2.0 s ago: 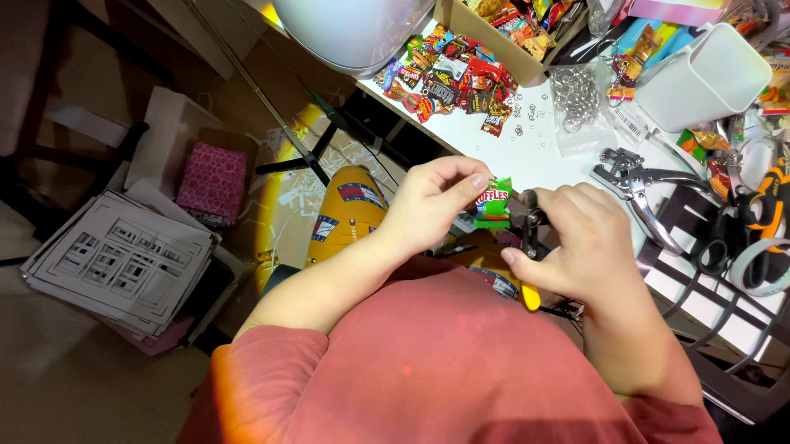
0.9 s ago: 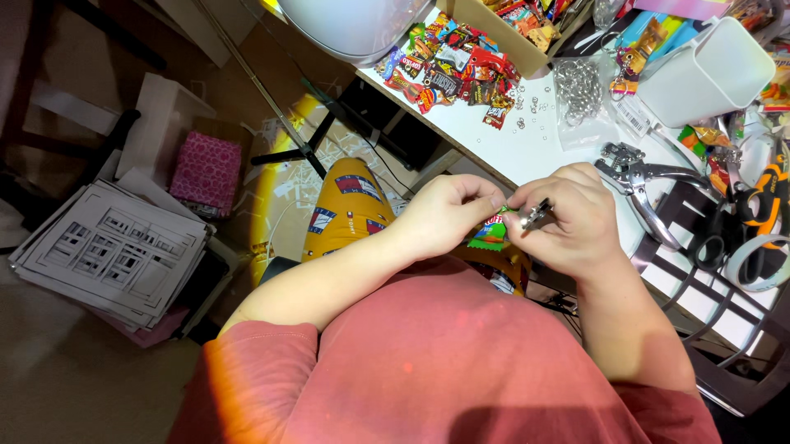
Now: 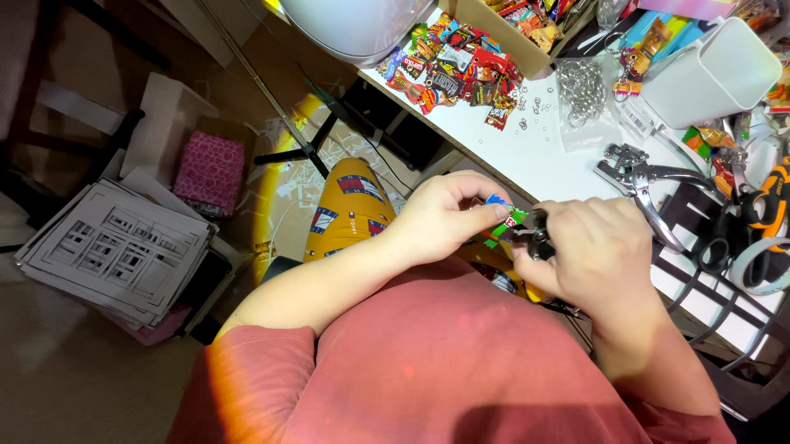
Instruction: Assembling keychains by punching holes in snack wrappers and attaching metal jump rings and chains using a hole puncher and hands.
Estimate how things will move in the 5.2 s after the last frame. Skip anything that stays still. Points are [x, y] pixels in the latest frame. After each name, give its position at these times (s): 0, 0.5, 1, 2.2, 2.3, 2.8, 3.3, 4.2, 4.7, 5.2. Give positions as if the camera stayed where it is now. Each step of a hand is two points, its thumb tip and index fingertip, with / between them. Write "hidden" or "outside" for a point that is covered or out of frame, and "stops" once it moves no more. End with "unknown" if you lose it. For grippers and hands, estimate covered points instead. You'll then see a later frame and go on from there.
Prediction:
yellow-handled hole punch pliers: [536, 241] [526, 234] [523, 233] [520, 225] [520, 224] [522, 227] [518, 223] [520, 227] stops
right hand: [515, 234]/[545, 217] [514, 230]/[531, 208] [517, 227]/[529, 201] [522, 227]/[526, 189] [527, 227]/[526, 189] [507, 225]/[531, 190] [508, 223]/[526, 184] [507, 228]/[528, 193] [503, 225]/[529, 197] [503, 223]/[535, 210]

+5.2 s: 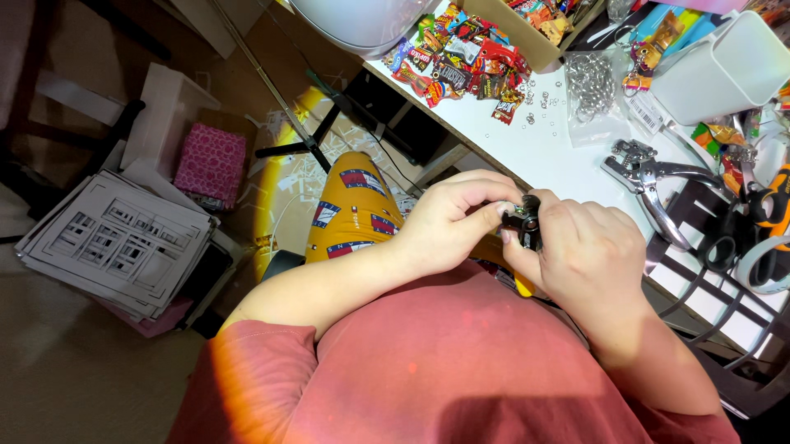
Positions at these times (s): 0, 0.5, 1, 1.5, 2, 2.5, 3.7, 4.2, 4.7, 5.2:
yellow-handled hole punch pliers: [527, 227] [529, 229] [527, 229] [525, 227] [522, 224] [522, 223] [518, 221] [522, 222] [564, 209] [528, 244]
left hand: [508, 206]/[522, 210] [507, 210]/[522, 211] [504, 206]/[518, 206] [500, 205]/[518, 204] [500, 205]/[514, 205] [502, 203]/[515, 205] [496, 203]/[511, 201] [499, 203]/[512, 201] [494, 186]/[502, 166] [498, 184]/[498, 163]
right hand: [510, 219]/[542, 206] [511, 222]/[548, 208] [507, 222]/[547, 209] [510, 222]/[543, 197] [509, 221]/[539, 199] [511, 220]/[531, 195] [505, 219]/[526, 193] [506, 218]/[529, 191] [555, 199]/[585, 184] [512, 218]/[504, 194]

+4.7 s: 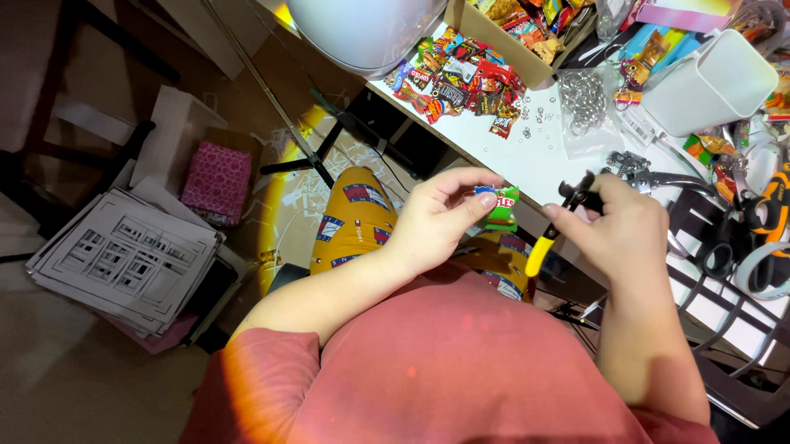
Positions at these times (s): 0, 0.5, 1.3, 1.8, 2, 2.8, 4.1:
green Ruffles mini snack packet: [499, 207] [494, 203] [498, 221] [504, 207] [503, 204] [629, 186] hidden
yellow-handled hole punch pliers: [562, 217] [531, 251] [528, 256] [526, 236] [524, 236] [642, 222] [625, 175]
left hand: [492, 195]/[499, 176] [496, 193]/[496, 174] [503, 197]/[508, 170] [491, 198]/[488, 173] [496, 200]/[494, 176] [474, 187]/[487, 167] [448, 197]/[454, 183]
right hand: [552, 207]/[581, 193] [511, 226]/[503, 203] [500, 229]/[499, 225] [496, 228]/[519, 191] [506, 215]/[524, 197] [620, 200]/[650, 185] [613, 167]/[635, 131]

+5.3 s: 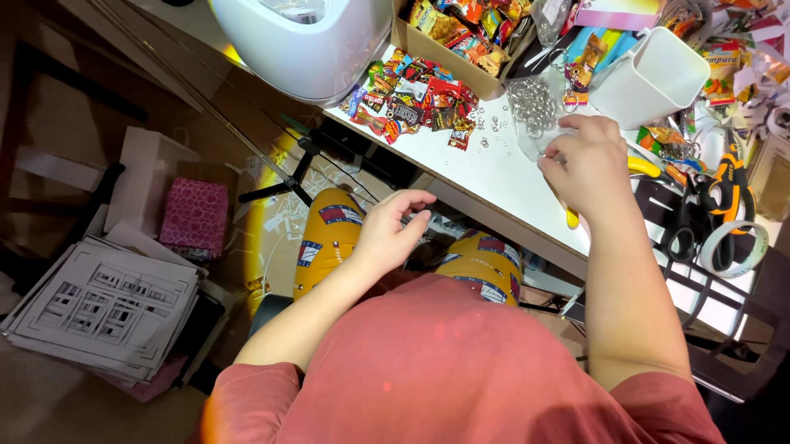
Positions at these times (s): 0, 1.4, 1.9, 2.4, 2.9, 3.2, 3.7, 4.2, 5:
metal keyring with chain: hidden [487, 190] [502, 193] [508, 189] [504, 145] [504, 134] [532, 139] [525, 145] [504, 170]
left hand: [426, 213]/[431, 199] [481, 185]/[486, 195] [479, 144]/[479, 143] [484, 124]/[484, 125] [492, 106]/[492, 107] [489, 115]/[497, 118] [489, 143]/[490, 137] [503, 130]/[503, 132] [498, 148]/[500, 145]
right hand: [547, 161]/[550, 156] [495, 197]/[491, 189] [506, 199]/[504, 191] [509, 196]/[508, 188] [512, 148]/[507, 146] [513, 134]/[507, 132] [542, 140]/[537, 138] [535, 142]/[532, 142] [512, 155]/[510, 158]

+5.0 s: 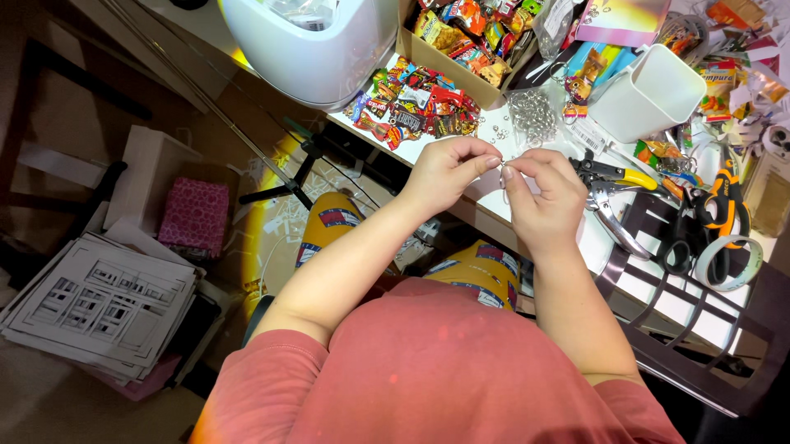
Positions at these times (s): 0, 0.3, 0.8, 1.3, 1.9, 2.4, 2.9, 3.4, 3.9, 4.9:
metal keyring with chain: [504, 178] [503, 180] [495, 189] [495, 182] [497, 185] [499, 183] [495, 178] [497, 180] [497, 182] [476, 196]
small metal jump ring: [502, 163] [504, 165] [496, 171] [496, 170] [500, 169] [501, 168] [496, 171] [499, 174] [499, 177] [474, 185]
left hand: [498, 156]/[500, 153] [498, 163]/[500, 159] [490, 165]/[497, 166] [490, 167]/[491, 168] [494, 172]/[498, 173] [492, 172]/[494, 140] [489, 169]/[485, 141] [490, 176]/[486, 150] [492, 176]/[487, 154] [475, 201]/[468, 158]
right hand: [511, 163]/[509, 165] [512, 164]/[512, 167] [497, 176]/[497, 175] [503, 172]/[503, 171] [506, 172]/[502, 172] [503, 173]/[501, 170] [498, 175]/[498, 176] [504, 174]/[504, 175] [493, 185]/[500, 187] [477, 185]/[475, 177]

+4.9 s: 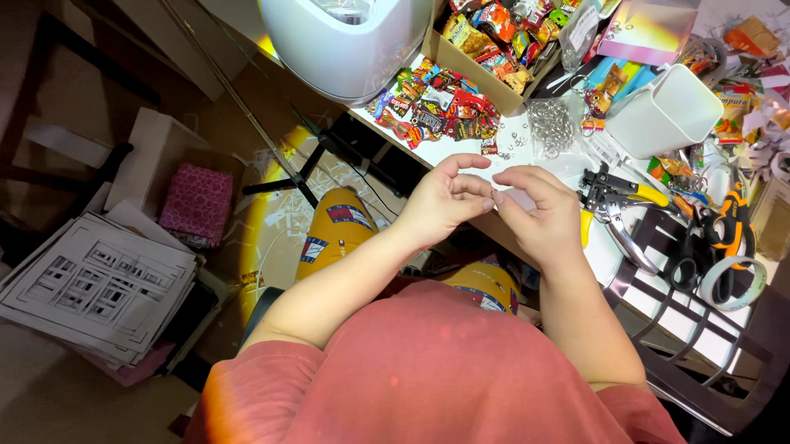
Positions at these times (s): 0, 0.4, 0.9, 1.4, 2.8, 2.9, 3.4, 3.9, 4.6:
metal keyring with chain: [495, 201] [482, 194] [474, 193] [452, 179] [475, 194] [477, 198] [455, 229] [459, 236] [458, 244]
small metal jump ring: [494, 190] [483, 187] [473, 186] [451, 172] [476, 191] [478, 193] [477, 204] [478, 214] [484, 223]
yellow-brown mini snack packet: hidden hidden [462, 37] [462, 37] [491, 178] [488, 181] [497, 195] [494, 200] [505, 207]
left hand: [493, 206]/[489, 164] [478, 192]/[481, 166] [468, 184]/[473, 184] [446, 170]/[448, 174] [467, 194]/[470, 196] [469, 197]/[470, 198] [472, 207]/[479, 207] [472, 217]/[478, 218] [478, 227]/[483, 223]
right hand: [497, 191]/[497, 182] [487, 187]/[487, 188] [476, 186]/[478, 188] [474, 50]/[492, 27] [503, 195]/[492, 185] [489, 197]/[489, 186] [486, 199]/[483, 200] [484, 216]/[481, 212] [487, 218]/[487, 217]

